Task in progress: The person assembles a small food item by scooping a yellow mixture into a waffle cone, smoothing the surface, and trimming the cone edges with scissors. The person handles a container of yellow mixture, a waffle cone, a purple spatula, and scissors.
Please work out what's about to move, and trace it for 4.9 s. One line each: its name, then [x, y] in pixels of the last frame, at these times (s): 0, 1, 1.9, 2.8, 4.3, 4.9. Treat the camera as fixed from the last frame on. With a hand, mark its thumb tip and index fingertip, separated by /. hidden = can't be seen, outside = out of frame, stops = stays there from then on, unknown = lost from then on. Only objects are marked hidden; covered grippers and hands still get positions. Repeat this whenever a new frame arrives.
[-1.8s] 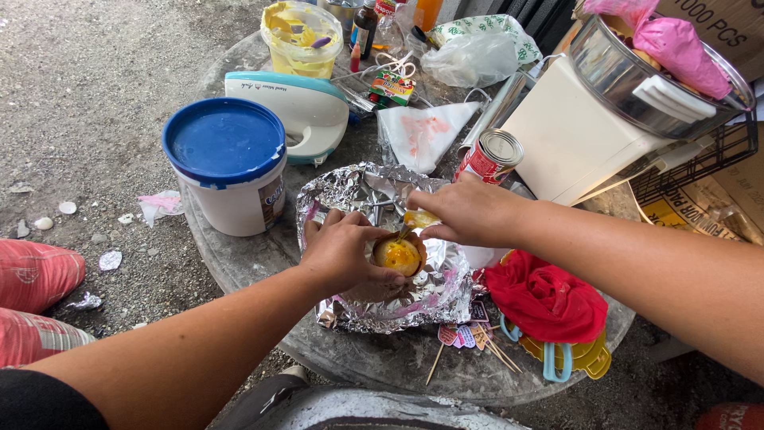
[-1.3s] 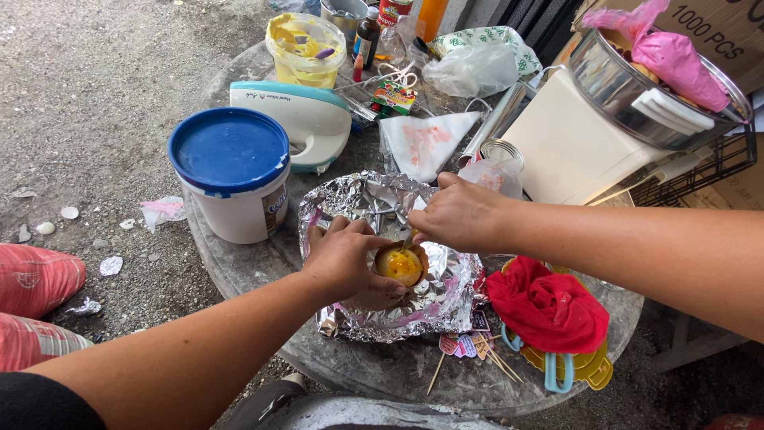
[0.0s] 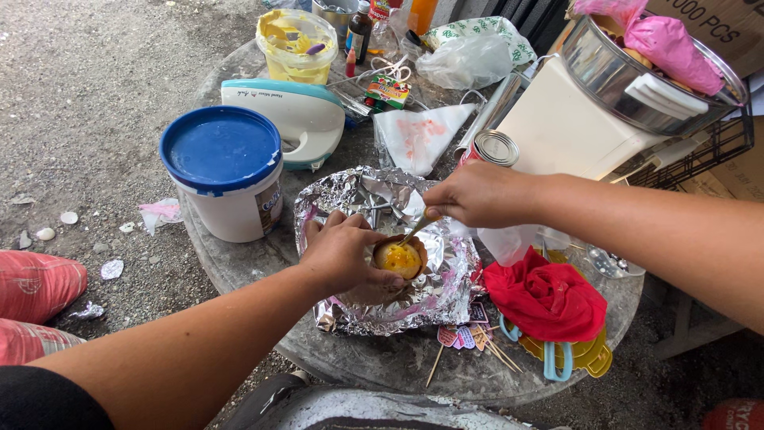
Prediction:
clear piping bag with metal nozzle: [501, 239] [503, 244] [509, 258] [507, 285] [488, 291] [490, 295]
left hand: [401, 294]/[387, 243] [396, 281]/[386, 214] [389, 304]/[372, 232] [381, 304]/[364, 234] [349, 224]/[337, 219] [340, 222]/[335, 223]
right hand: [436, 215]/[436, 214] [444, 213]/[445, 215] [444, 225]/[447, 224] [457, 238]/[469, 240] [441, 232]/[448, 238] [429, 248]/[438, 249]

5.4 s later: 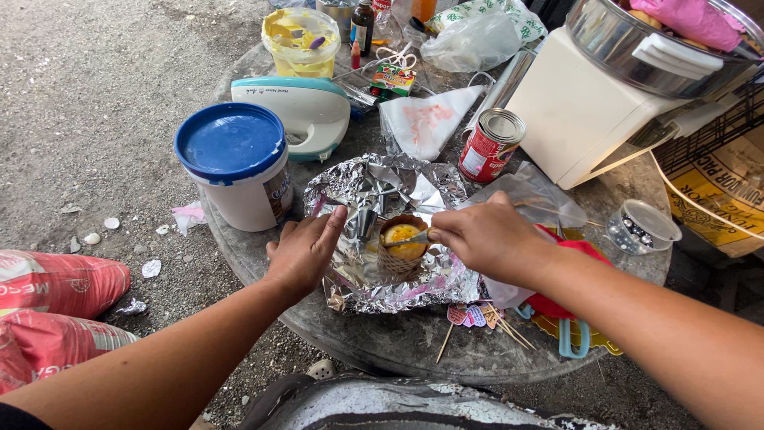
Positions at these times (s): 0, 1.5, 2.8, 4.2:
waffle cone with orange-topped cake: [402, 246] [408, 240] [405, 225] [393, 223]
clear piping bag with metal nozzle: [504, 287] [509, 266] [487, 279] [487, 279]
red cloth: [567, 281] [567, 281] [567, 265] [519, 211]
left hand: [341, 212]/[339, 224] [404, 279]/[375, 229] [418, 255]/[381, 223] [388, 266]/[403, 221]
right hand: [433, 238]/[446, 243] [444, 214]/[458, 213] [558, 284]/[552, 255] [406, 278]/[405, 212]

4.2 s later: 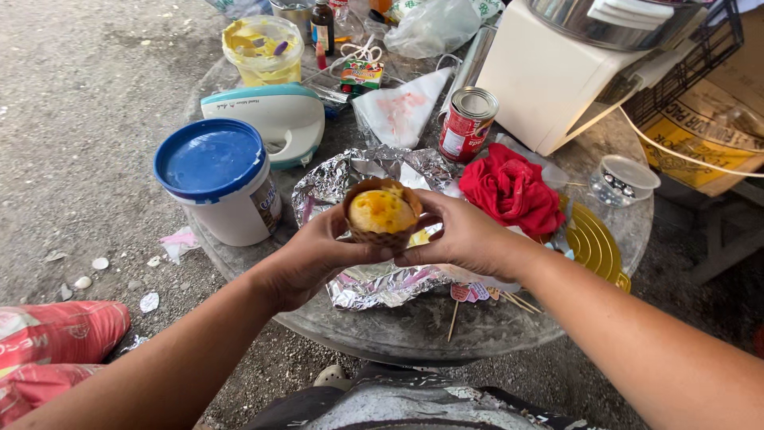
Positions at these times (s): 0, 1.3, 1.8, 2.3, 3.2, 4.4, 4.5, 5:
waffle cone with orange-topped cake: [382, 215] outside stops
purple spatula: [269, 40] [269, 40] [269, 40] [269, 40] [269, 40] [278, 16] [283, 31] [271, 10]
left hand: [383, 257]/[391, 212] [311, 240]/[316, 212] [193, 82]/[227, 96] [212, 82]/[225, 86] [244, 24]/outside outside outside outside
right hand: [402, 265]/[392, 203] [388, 280]/[396, 246] [312, 131]/[323, 129] [275, 34]/[285, 33] outside [301, 32]/[315, 49] [303, 44]/[306, 68] [267, 36]/[265, 73]

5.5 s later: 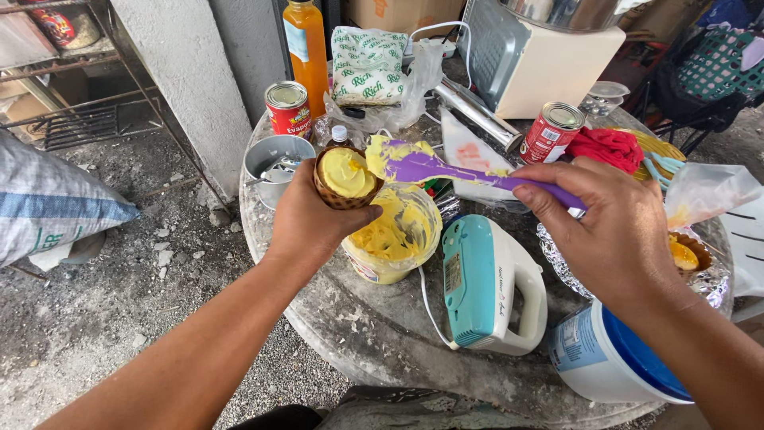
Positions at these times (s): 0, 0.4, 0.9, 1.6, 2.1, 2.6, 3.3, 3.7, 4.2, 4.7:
waffle cone with yellow frosting: [346, 178] [347, 168] [342, 167] [307, 171] [23, 314] outside [87, 265] [132, 226] [210, 181] [251, 169]
purple spatula: [460, 173] [459, 176] [450, 179] [426, 134] [139, 63] [127, 216] [219, 207] [238, 180] [346, 151] [343, 186]
left hand: [379, 212]/[337, 169] [373, 205]/[329, 159] [357, 207]/[314, 151] [338, 197]/[282, 165] [122, 300]/[38, 314] [78, 347]/outside [154, 266]/[80, 263] [184, 243]/[111, 214] [250, 204]/[175, 174] [287, 192]/[221, 154]
right hand: [519, 195]/[522, 177] [514, 198]/[520, 186] [499, 198]/[507, 183] [488, 185]/[476, 192] [223, 108]/[221, 92] [205, 221]/[200, 232] [284, 220]/[280, 226] [290, 198]/[290, 180] [386, 179]/[381, 170] [399, 197]/[393, 230]

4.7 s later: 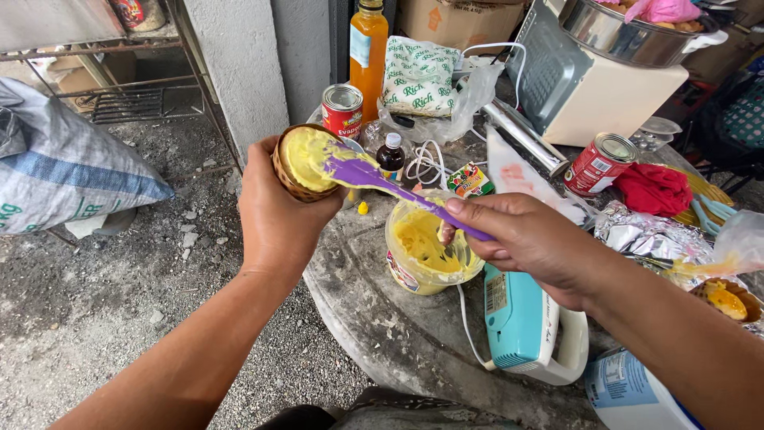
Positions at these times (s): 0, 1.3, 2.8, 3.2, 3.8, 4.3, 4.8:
waffle cone with yellow frosting: [308, 162] [326, 182] [332, 204] [319, 199] [328, 208] stops
purple spatula: [394, 189] [407, 201] [407, 163] [406, 153] [410, 178] [421, 163] [401, 189]
left hand: [345, 189]/[288, 145] [359, 197]/[296, 158] [274, 171]/[356, 186] [265, 150]/[345, 186] [295, 148]/[365, 191] [297, 171]/[349, 211] [302, 172]/[351, 211]
right hand: [459, 206]/[446, 237] [467, 218]/[470, 253] [481, 154]/[473, 175] [476, 146]/[473, 165] [462, 160]/[457, 162] [485, 143]/[476, 148] [451, 176]/[444, 176]

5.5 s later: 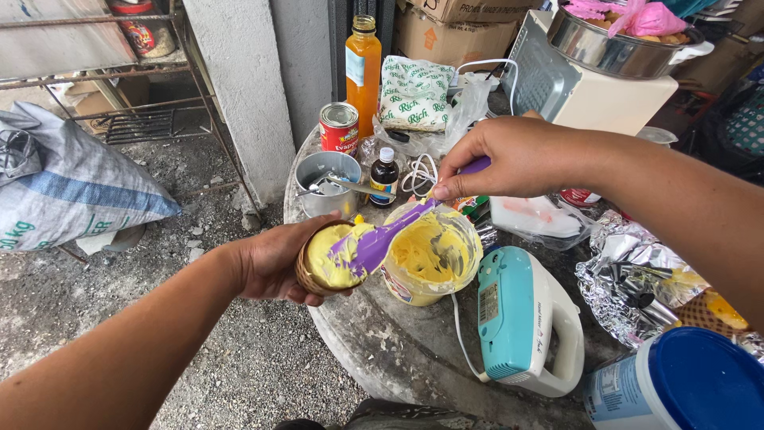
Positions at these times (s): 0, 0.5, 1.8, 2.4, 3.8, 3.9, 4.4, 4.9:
waffle cone with yellow frosting: [331, 259] [329, 231] [339, 205] [341, 214] [349, 220] [345, 217] [345, 209] [342, 209]
purple spatula: [400, 225] [419, 173] [422, 191] [427, 181] [446, 179] [452, 159] [441, 206] [461, 190]
left hand: [337, 212]/[358, 268] [301, 194]/[345, 230] [311, 176]/[352, 181] [306, 199]/[354, 188] [313, 210]/[360, 194] [308, 203]/[357, 197] [316, 193]/[354, 184] [311, 194]/[349, 186]
right hand: [437, 203]/[445, 198] [487, 165]/[486, 175] [469, 191]/[486, 182] [475, 182]/[488, 180] [516, 184]/[510, 197] [521, 186]/[509, 206] [488, 220]/[498, 217] [509, 203]/[498, 242]

